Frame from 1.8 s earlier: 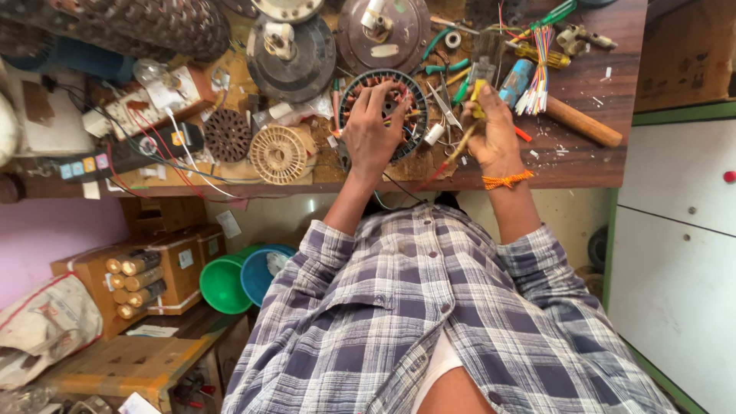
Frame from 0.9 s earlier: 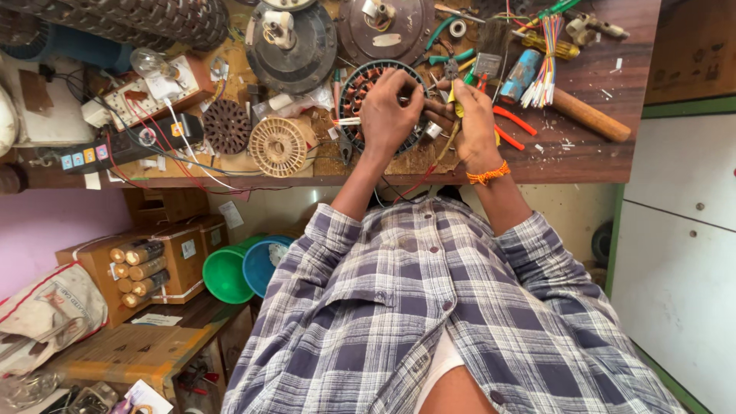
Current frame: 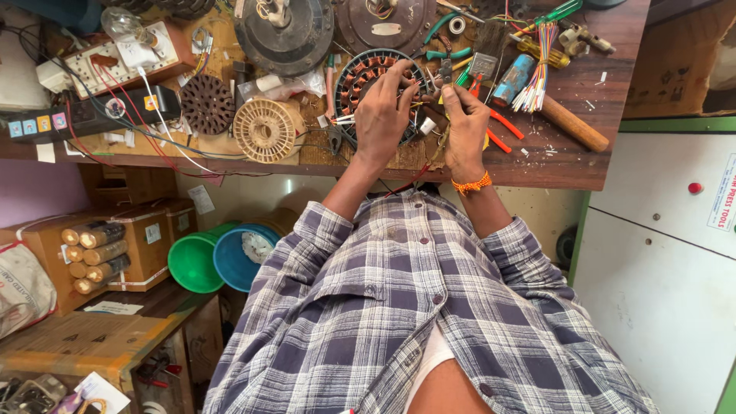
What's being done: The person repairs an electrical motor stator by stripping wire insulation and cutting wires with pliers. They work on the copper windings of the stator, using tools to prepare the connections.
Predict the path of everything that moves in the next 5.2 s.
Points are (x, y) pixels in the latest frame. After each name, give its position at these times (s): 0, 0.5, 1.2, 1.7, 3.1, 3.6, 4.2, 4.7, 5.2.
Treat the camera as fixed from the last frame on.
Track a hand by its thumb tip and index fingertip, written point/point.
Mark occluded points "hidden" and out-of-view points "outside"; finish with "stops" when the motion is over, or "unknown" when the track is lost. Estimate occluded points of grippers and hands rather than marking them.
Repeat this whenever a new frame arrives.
yellow-handled pliers with red lead: (446, 90) (461, 103) (469, 98) (472, 105) (448, 84) (443, 93) (441, 96) stops
colored wire bundle with white connector: (351, 120) (356, 120) (389, 121) (392, 118) (355, 142) stops
left hand: (415, 86)/(410, 68) (415, 87)/(421, 74) (462, 106)/(462, 94) (467, 112)/(466, 99) (414, 85)/(412, 73) (414, 89)/(407, 86) stops
right hand: (448, 89)/(437, 87) (473, 78)/(468, 76) (475, 103)/(477, 87) (477, 104)/(481, 99) (449, 81)/(442, 78) (444, 95)/(436, 94) stops

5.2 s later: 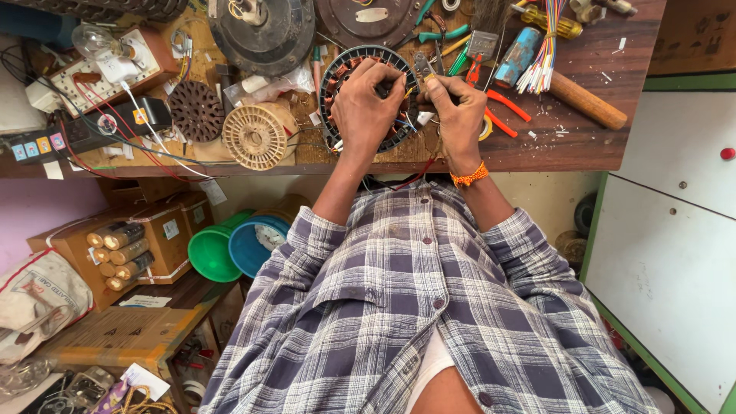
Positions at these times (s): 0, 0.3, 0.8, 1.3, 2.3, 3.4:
yellow-handled pliers with red lead: (430, 78) (429, 78) (427, 78) (426, 76) (428, 76) (431, 62)
left hand: (402, 78)/(396, 80) (402, 77)/(394, 80) (401, 75)/(394, 76) (401, 75)/(393, 77) (401, 75)/(393, 76) (409, 55)/(396, 46)
right hand: (431, 80)/(425, 79) (430, 82)/(423, 80) (430, 80)/(423, 80) (428, 79)/(422, 80) (428, 80)/(422, 81) (437, 44)/(431, 46)

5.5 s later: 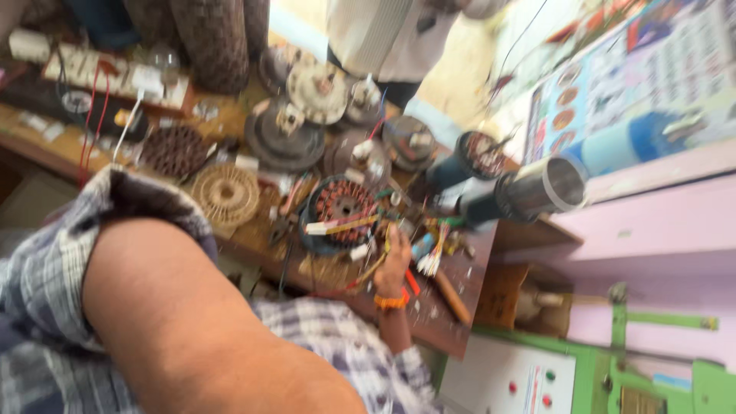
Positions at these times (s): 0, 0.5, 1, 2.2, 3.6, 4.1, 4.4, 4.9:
yellow-handled pliers with red lead: (388, 238) (384, 236) (377, 238) (385, 244) (348, 224) (465, 263) (388, 236) (379, 220)
colored wire bundle with white connector: (345, 224) (345, 224) (345, 224) (363, 222) (308, 227) stops
right hand: (393, 212)/(386, 209) (389, 221)/(385, 219) (382, 223)/(377, 220) (394, 236)/(391, 230) (347, 222)/(336, 214) (469, 258)/(463, 258) (389, 238)/(387, 236) (383, 223)/(374, 224)

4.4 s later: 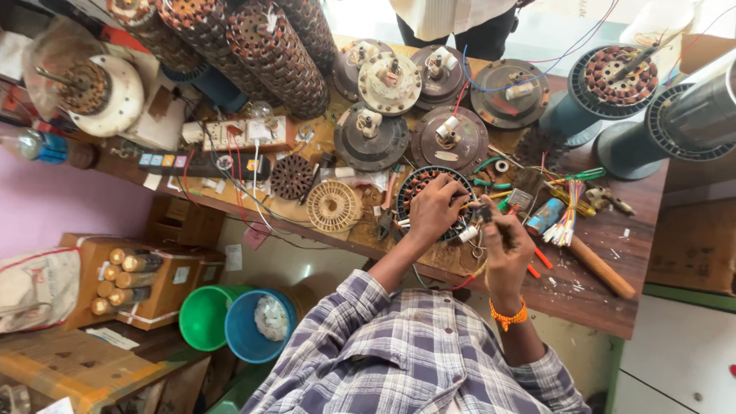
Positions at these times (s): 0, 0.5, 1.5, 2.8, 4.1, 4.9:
yellow-handled pliers with red lead: (489, 221) (473, 207) (537, 216) (484, 214) stops
colored wire bundle with white connector: (407, 223) (406, 223) (408, 225) (408, 234) stops
right hand: (490, 223)/(487, 220) (477, 210)/(468, 212) (541, 206)/(527, 203) (486, 215)/(480, 213) stops

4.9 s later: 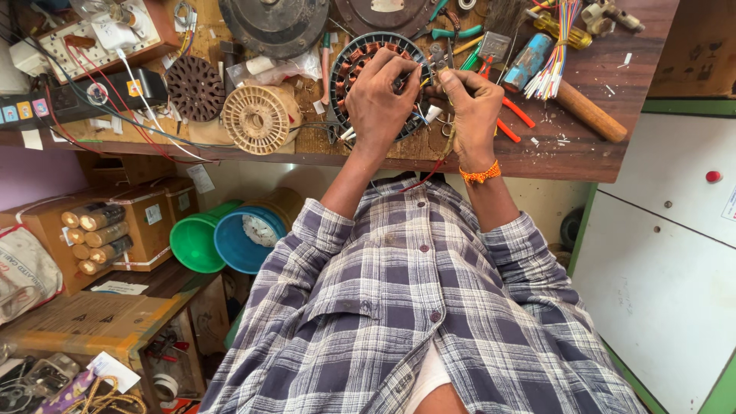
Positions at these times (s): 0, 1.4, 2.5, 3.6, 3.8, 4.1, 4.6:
yellow-handled pliers with red lead: (443, 70) (439, 69) (444, 72) (452, 68) (455, 66) (454, 78) (459, 82)
left hand: (418, 69)/(411, 68) (416, 68)/(407, 62) (419, 68)/(411, 65) (421, 65)/(414, 67) (418, 63)/(407, 51) (410, 80)/(402, 75) (425, 87)/(415, 74)
right hand: (444, 74)/(439, 74) (442, 72)/(435, 74) (444, 74)/(438, 76) (453, 70)/(445, 70) (459, 64)/(448, 65) (463, 56)/(449, 56) (474, 54)/(464, 50)

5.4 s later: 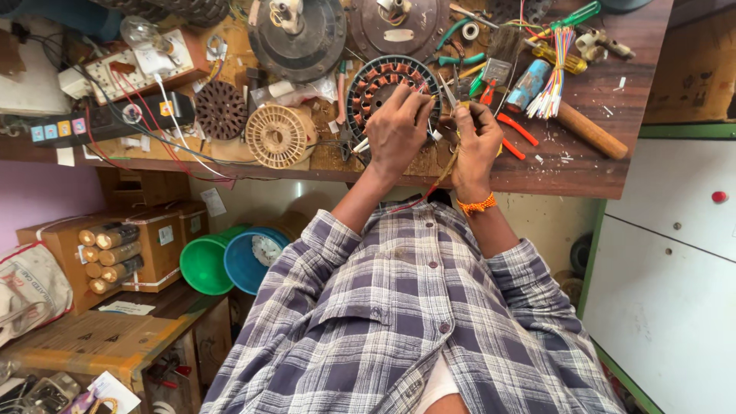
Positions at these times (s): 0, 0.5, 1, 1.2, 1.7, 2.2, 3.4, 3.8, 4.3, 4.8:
right hand: (462, 107)/(458, 106) (468, 91)/(460, 97) (451, 94)/(448, 103) (472, 90)/(454, 95) (472, 108)/(466, 108) (459, 110)/(451, 112) (455, 114)/(447, 116) stops

